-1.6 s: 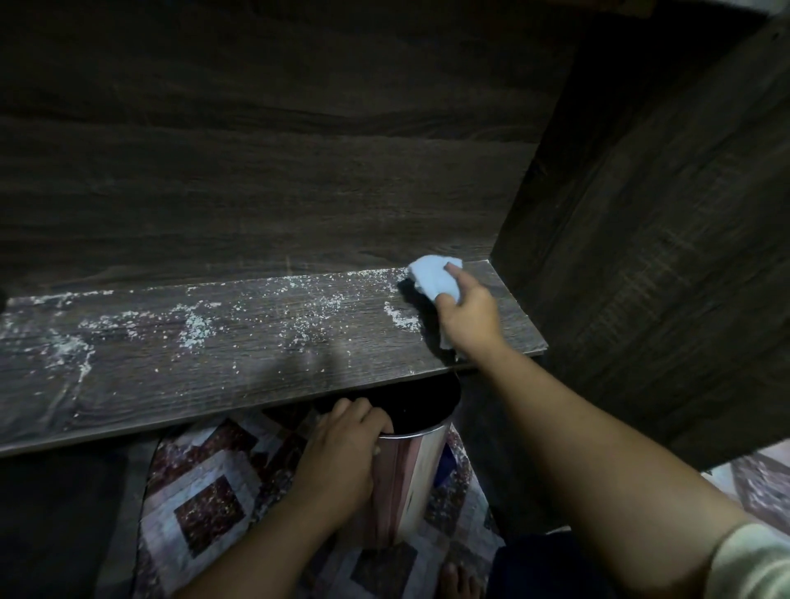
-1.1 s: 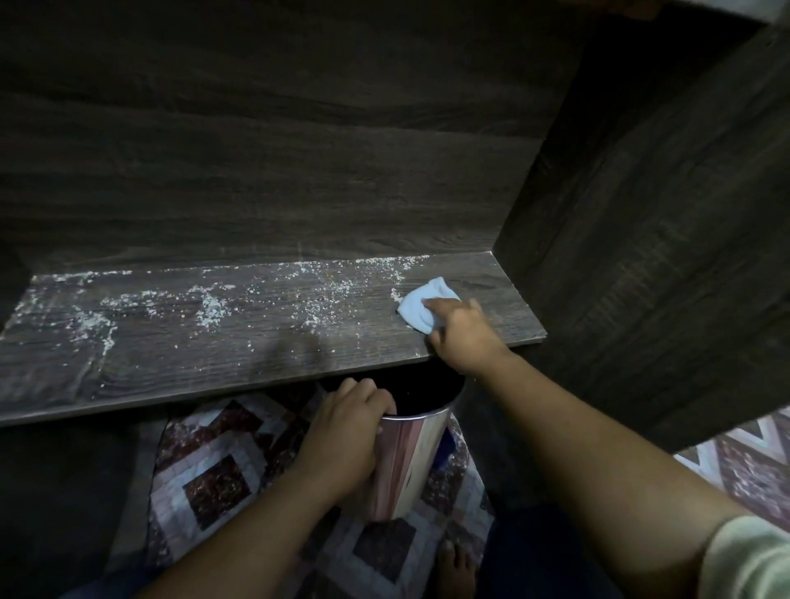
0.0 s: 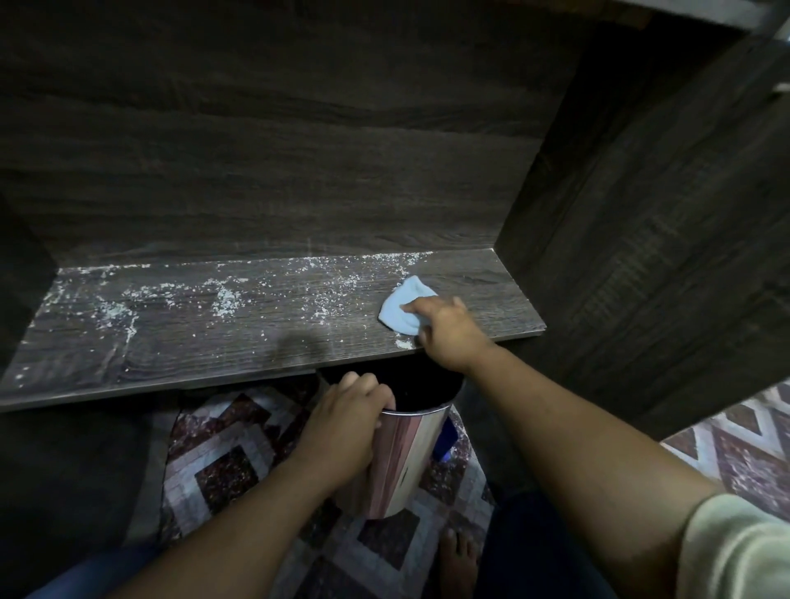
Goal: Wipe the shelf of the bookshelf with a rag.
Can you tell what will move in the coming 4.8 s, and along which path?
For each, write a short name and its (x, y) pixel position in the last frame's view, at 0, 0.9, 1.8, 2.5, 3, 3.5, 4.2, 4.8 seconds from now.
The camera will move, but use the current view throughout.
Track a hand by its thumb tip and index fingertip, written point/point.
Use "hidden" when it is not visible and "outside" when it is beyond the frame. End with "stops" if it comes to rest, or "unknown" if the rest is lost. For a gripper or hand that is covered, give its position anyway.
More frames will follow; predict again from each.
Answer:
light blue rag: (406, 305) (407, 275) (383, 309) (396, 307) (411, 233) (392, 257) (394, 302) (401, 338)
wood-striped trash bin: (396, 431) (393, 431) (387, 440) (380, 436) (391, 427) (388, 427) (380, 433) (393, 441)
left hand: (376, 416)/(393, 407) (367, 422)/(384, 412) (365, 431)/(380, 420) (360, 423)/(375, 413) (362, 430)/(378, 413) (358, 432)/(376, 413) (357, 421)/(373, 412) (361, 429)/(378, 424)
right hand: (425, 332)/(404, 309) (427, 296)/(405, 274) (402, 327)/(373, 308) (427, 319)/(397, 300) (421, 251)/(407, 235) (414, 278)/(386, 248) (415, 320)/(386, 292) (432, 344)/(394, 328)

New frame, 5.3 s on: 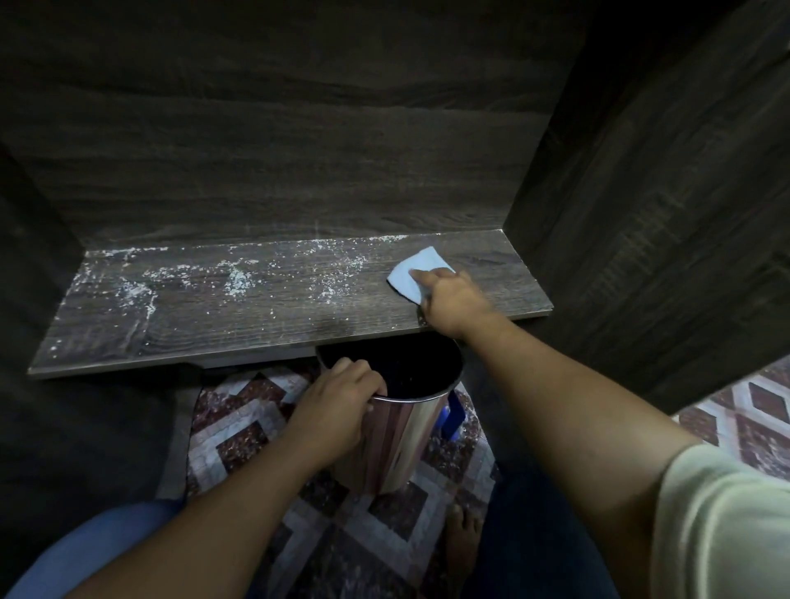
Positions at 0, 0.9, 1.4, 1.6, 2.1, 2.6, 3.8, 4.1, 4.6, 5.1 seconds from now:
light blue rag: (418, 274) (433, 281) (392, 312) (397, 294) (401, 298) (513, 257) (405, 241) (393, 242) (393, 221) (384, 250)
wood-striped trash bin: (395, 413) (401, 427) (393, 435) (390, 433) (392, 426) (416, 410) (384, 397) (380, 398) stops
left hand: (363, 407)/(378, 398) (364, 429)/(380, 418) (356, 436)/(372, 423) (350, 436)/(366, 425) (356, 429)/(373, 418) (379, 408)/(400, 396) (354, 391)/(371, 376) stops
right hand: (423, 302)/(414, 268) (446, 300)/(436, 268) (419, 327)/(397, 300) (419, 326)/(406, 296) (424, 321)/(407, 293) (506, 276)/(511, 252) (398, 262)/(396, 226) (402, 262)/(382, 233) (405, 234)/(385, 206) (402, 266)/(382, 242)

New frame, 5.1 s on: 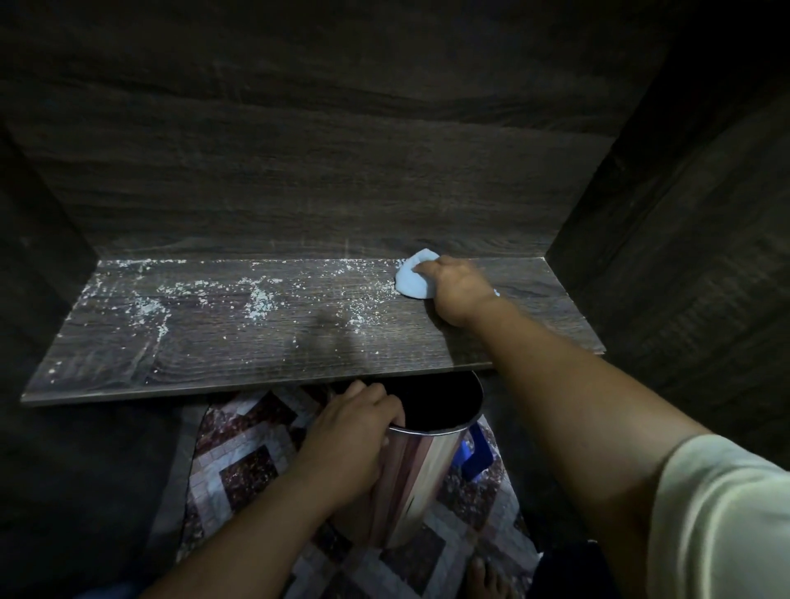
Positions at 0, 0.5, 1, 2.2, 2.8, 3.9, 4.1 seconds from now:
light blue rag: (418, 274) (428, 320) (429, 346) (411, 342) (401, 364) (440, 310) (532, 289)
wood-striped trash bin: (410, 455) (416, 471) (412, 484) (409, 500) (399, 509) (421, 499) (437, 487)
left hand: (382, 435)/(401, 426) (393, 443)/(408, 435) (392, 466)/(410, 452) (378, 485)/(392, 473) (372, 498)/(376, 488) (400, 474)/(411, 464) (419, 459)/(433, 449)
right hand: (437, 293)/(416, 264) (447, 343)/(424, 306) (458, 361)/(424, 336) (437, 360)/(413, 324) (433, 378)/(394, 359) (452, 345)/(439, 302) (521, 319)/(523, 276)

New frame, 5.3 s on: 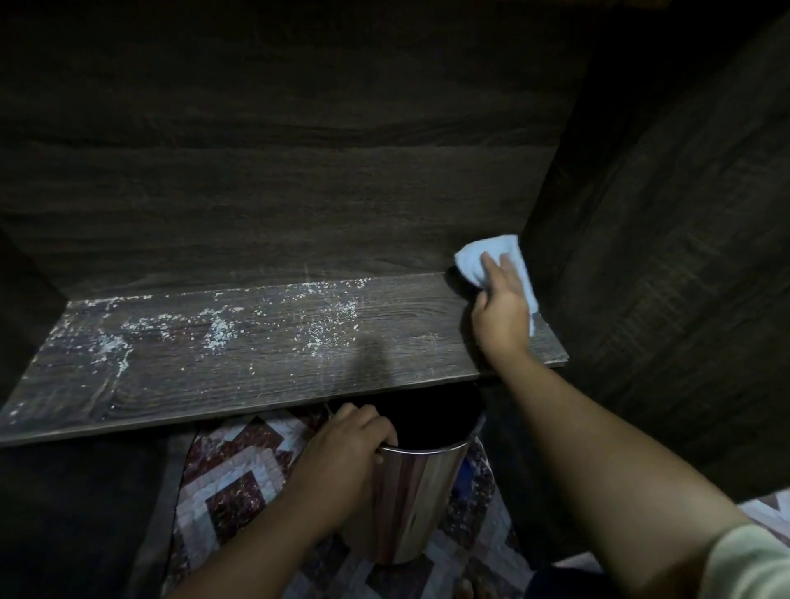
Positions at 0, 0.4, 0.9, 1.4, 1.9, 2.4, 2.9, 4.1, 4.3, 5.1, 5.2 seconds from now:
light blue rag: (492, 264) (494, 271) (400, 286) (477, 276) (368, 286) (378, 253) (370, 283) (414, 311) (373, 322) (370, 332) (362, 336)
wood-striped trash bin: (409, 471) (402, 463) (400, 467) (394, 468) (381, 475) (359, 482) (355, 485) (342, 506) (332, 514) (339, 532) (338, 534)
left hand: (372, 463)/(393, 449) (363, 456)/(382, 443) (364, 460)/(386, 447) (355, 463)/(377, 447) (351, 463)/(368, 451) (329, 466)/(347, 456) (326, 470)/(343, 459) (325, 478)/(342, 464) (323, 480)/(339, 466) (338, 504)/(342, 495) (337, 506)/(341, 497)
right hand: (489, 296)/(487, 258) (472, 281)/(498, 256) (407, 299)/(399, 274) (464, 287)/(479, 264) (386, 306)/(367, 277) (380, 274)/(361, 239) (385, 303)/(365, 273) (406, 338)/(408, 297) (376, 350)/(364, 310) (377, 367)/(359, 319) (374, 370)/(349, 327)

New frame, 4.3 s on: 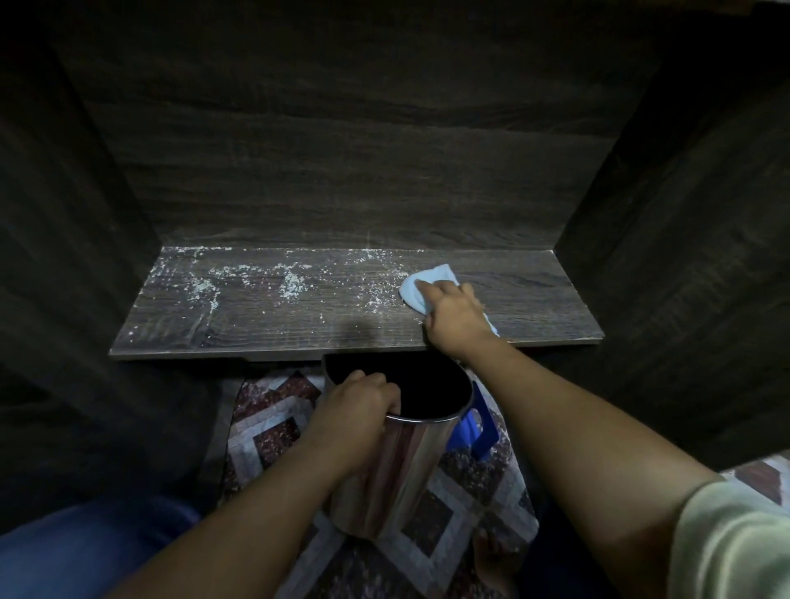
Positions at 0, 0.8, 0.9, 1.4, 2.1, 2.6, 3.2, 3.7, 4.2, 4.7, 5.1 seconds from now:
light blue rag: (428, 288) (427, 296) (419, 299) (403, 330) (434, 298) (408, 346) (420, 305) (429, 291) (430, 227) (412, 252) (417, 267)
wood-striped trash bin: (395, 440) (399, 455) (399, 456) (405, 456) (405, 455) (402, 456) (409, 449) (402, 443) (398, 431) (399, 432) (393, 435)
left hand: (388, 412)/(401, 403) (399, 433)/(403, 426) (399, 434)/(402, 428) (379, 442)/(392, 429) (383, 435)/(397, 425) (382, 436)/(392, 424) (384, 434)/(398, 423) (381, 419)/(397, 412) (378, 411)/(394, 404) stops
right hand: (430, 313)/(420, 276) (431, 327)/(416, 284) (428, 330)/(407, 290) (421, 345)/(393, 329) (440, 331)/(425, 289) (426, 345)/(396, 338) (436, 324)/(414, 298) (455, 311)/(431, 282) (442, 254)/(425, 225) (435, 272)/(403, 249) (434, 286)/(407, 262)

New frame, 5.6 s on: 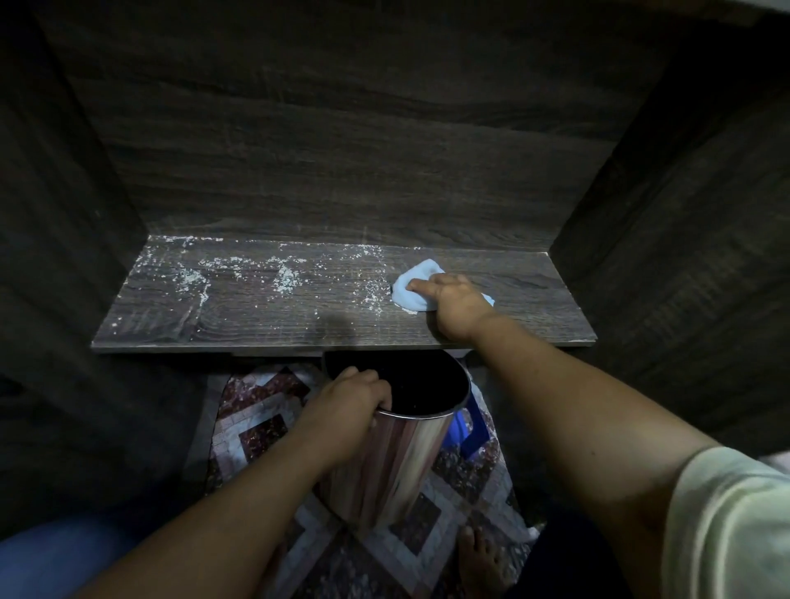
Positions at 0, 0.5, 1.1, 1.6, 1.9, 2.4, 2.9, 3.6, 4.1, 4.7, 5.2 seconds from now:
light blue rag: (418, 287) (417, 301) (422, 312) (421, 282) (409, 289) (411, 329) (433, 284) (429, 308) (424, 309) (433, 303) (542, 271)
wood-striped trash bin: (393, 435) (391, 436) (393, 436) (394, 434) (393, 433) (393, 439) (394, 432) (406, 446) (409, 443) (409, 440) (443, 436)
left hand: (372, 412)/(388, 402) (370, 415)/(385, 403) (376, 413)/(391, 401) (378, 410)/(393, 400) (374, 410)/(389, 400) (377, 414)/(392, 404) (378, 411)/(393, 402) (388, 424)/(405, 411) (398, 423)/(413, 411) (400, 417)/(414, 409) (430, 408)/(445, 401)
right hand: (438, 309)/(409, 282) (437, 330)/(410, 298) (442, 328)/(421, 310) (441, 299)/(419, 277) (431, 313)/(410, 284) (438, 340)/(407, 322) (442, 316)/(431, 278) (453, 332)/(438, 298) (445, 345)/(439, 316) (448, 337)/(445, 311) (536, 302)/(543, 261)

